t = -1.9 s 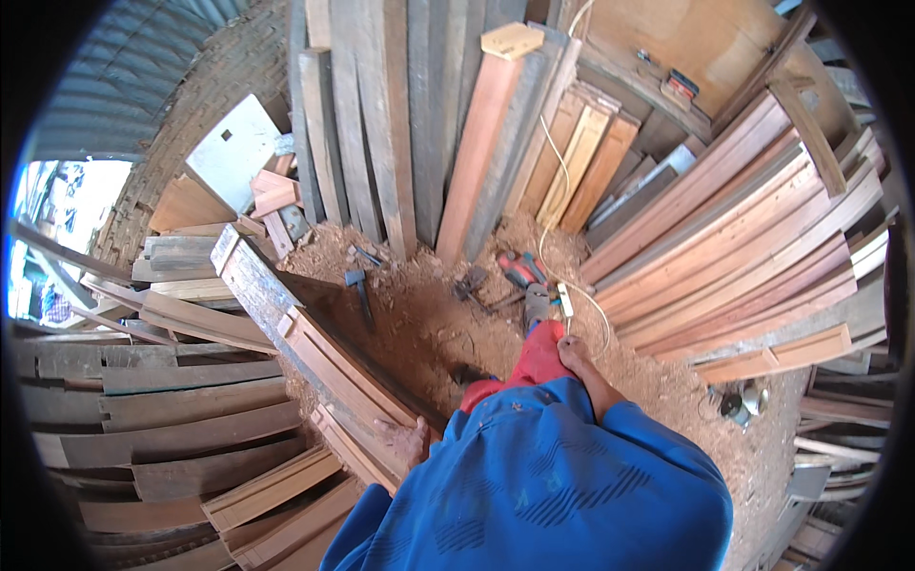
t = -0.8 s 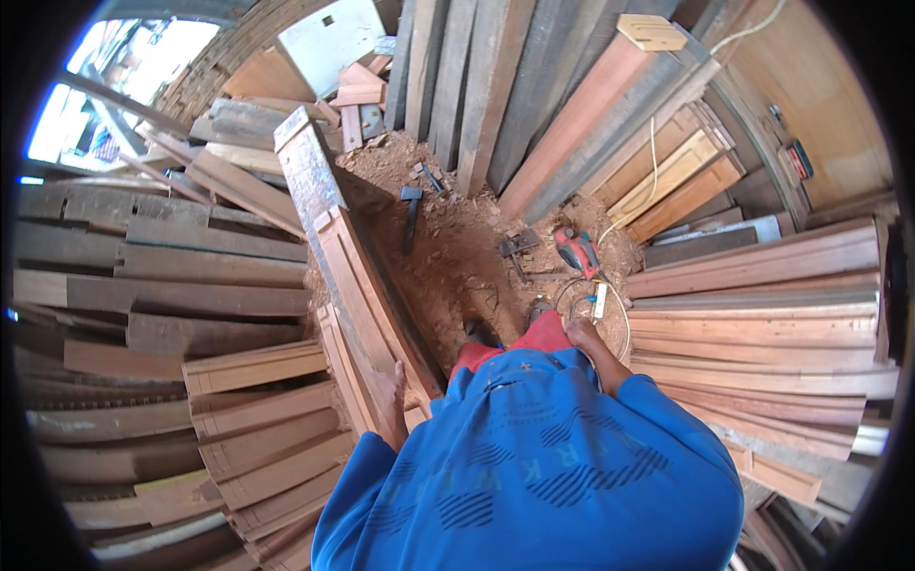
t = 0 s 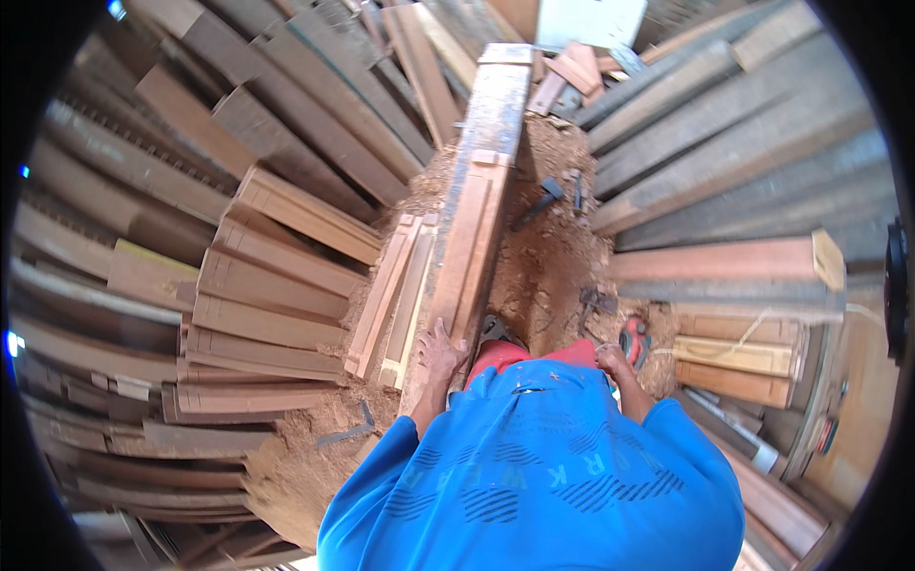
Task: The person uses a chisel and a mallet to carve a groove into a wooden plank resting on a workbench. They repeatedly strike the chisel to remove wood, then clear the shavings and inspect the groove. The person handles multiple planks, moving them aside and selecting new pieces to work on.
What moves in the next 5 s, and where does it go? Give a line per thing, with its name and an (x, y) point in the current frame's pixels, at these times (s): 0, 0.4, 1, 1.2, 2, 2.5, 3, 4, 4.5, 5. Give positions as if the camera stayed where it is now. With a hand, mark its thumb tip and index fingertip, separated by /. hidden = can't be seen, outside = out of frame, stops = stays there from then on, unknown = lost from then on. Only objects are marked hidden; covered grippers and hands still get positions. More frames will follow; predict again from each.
reddish grooved wooden plank: (469, 260) (469, 260) (460, 260) (468, 259) (473, 278) (474, 276) (417, 276) (372, 336) stops
left hand: (462, 344)/(436, 320) (460, 337)/(435, 315) (474, 332)/(436, 332) (481, 330)/(447, 350) (459, 380)/(478, 402) (457, 371)/(448, 391) (397, 383)/(391, 402) (533, 355)/(542, 354) (548, 414)/(551, 406) (618, 382)/(621, 372)
right hand: (595, 354)/(595, 354) (573, 292)/(572, 296) (527, 157)/(538, 153) (495, 165)/(505, 154) (499, 175)/(506, 164) (508, 166)/(513, 163) (455, 162)/(458, 156) (443, 245)/(445, 241) (461, 341)/(458, 329) (450, 339)/(447, 327)

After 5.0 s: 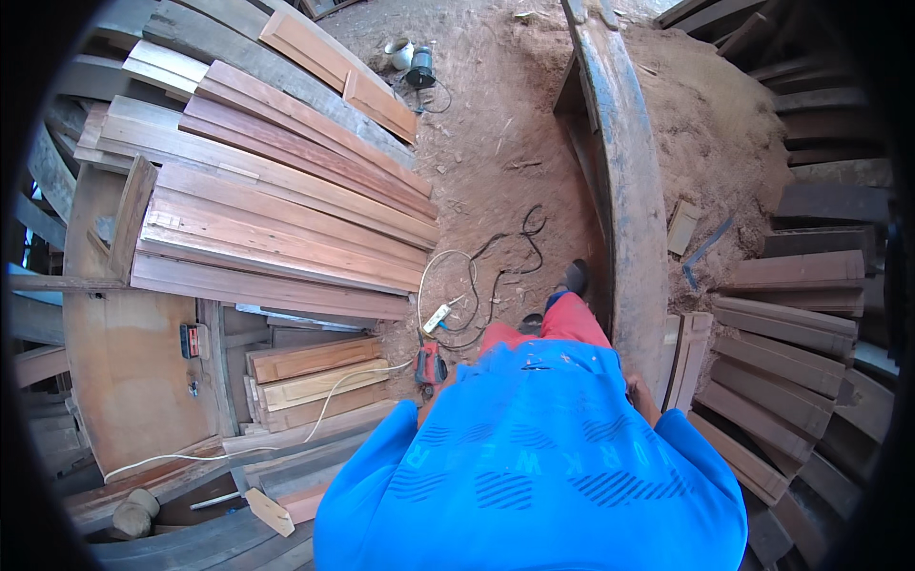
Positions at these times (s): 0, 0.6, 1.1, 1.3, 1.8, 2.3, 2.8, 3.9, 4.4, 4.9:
left hand: (448, 374)/(446, 379) (466, 342)/(464, 346) (510, 237)/(507, 242) (551, 213)/(544, 213) (593, 188)/(585, 190) (590, 181)/(583, 182) (609, 182)/(604, 188) (582, 331)/(584, 330) (815, 363)/(754, 435) (876, 283)/(880, 327)
right hand: (619, 376)/(622, 383) (623, 375)/(622, 378) (631, 336)/(631, 345) (640, 287)/(637, 297) (641, 322)/(630, 327) (626, 284)/(618, 286) (630, 270)/(623, 273) (598, 341)/(597, 331) (621, 362)/(619, 356) (625, 335)/(616, 336)

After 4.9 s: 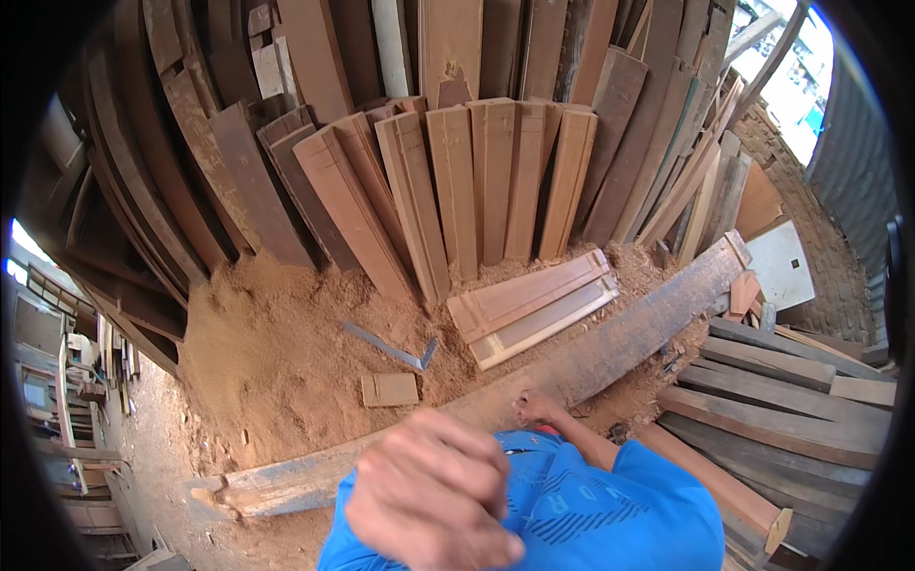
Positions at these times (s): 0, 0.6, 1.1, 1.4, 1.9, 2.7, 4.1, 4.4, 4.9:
yellowish-tan wooden plank: (415, 207) (415, 207) (403, 206) (409, 224) (411, 348) (452, 395) (561, 355) (594, 337) (641, 289)
left hand: outside/(521, 556) (396, 142)/(375, 104) (397, 148)/(382, 129) (412, 193)/(394, 167) (416, 392)/(384, 351) (449, 507)/(418, 491) (481, 424)/(475, 393) (525, 404)/(519, 371) (608, 342)/(599, 311)
right hand: (508, 401)/(512, 404) (563, 393)/(561, 400) (563, 382)/(565, 391) (519, 334)/(523, 336) (450, 326)/(449, 346) (447, 364)/(455, 358) (574, 345)/(595, 362) (612, 337)/(621, 351) (608, 426)/(604, 434)

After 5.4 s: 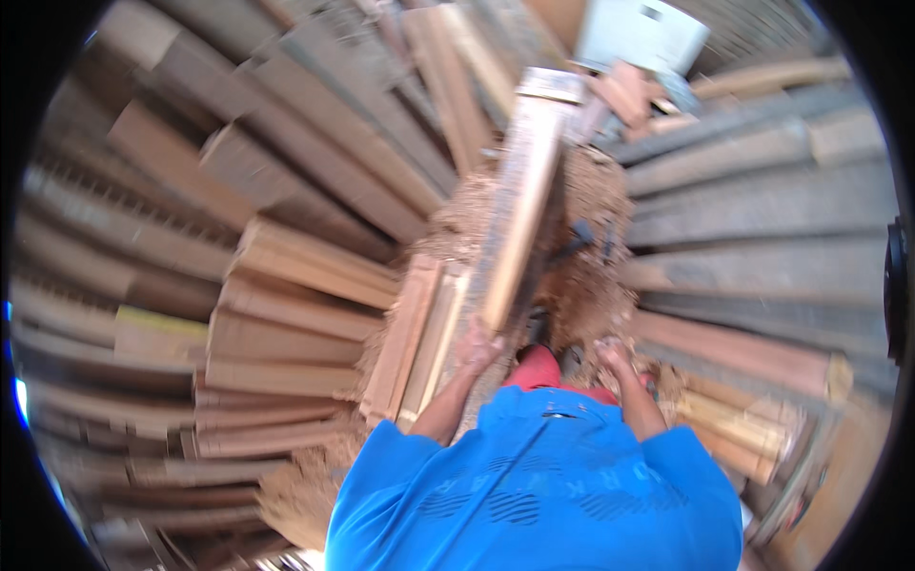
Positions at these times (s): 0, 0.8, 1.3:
yellowish-tan wooden plank: (520, 236) (528, 212) (529, 195)
left hand: (503, 339)/(476, 317) (520, 302)/(483, 279) (519, 278)/(498, 261)
right hand: (596, 344)/(599, 351) (576, 289)/(580, 297) (591, 288)/(593, 296)

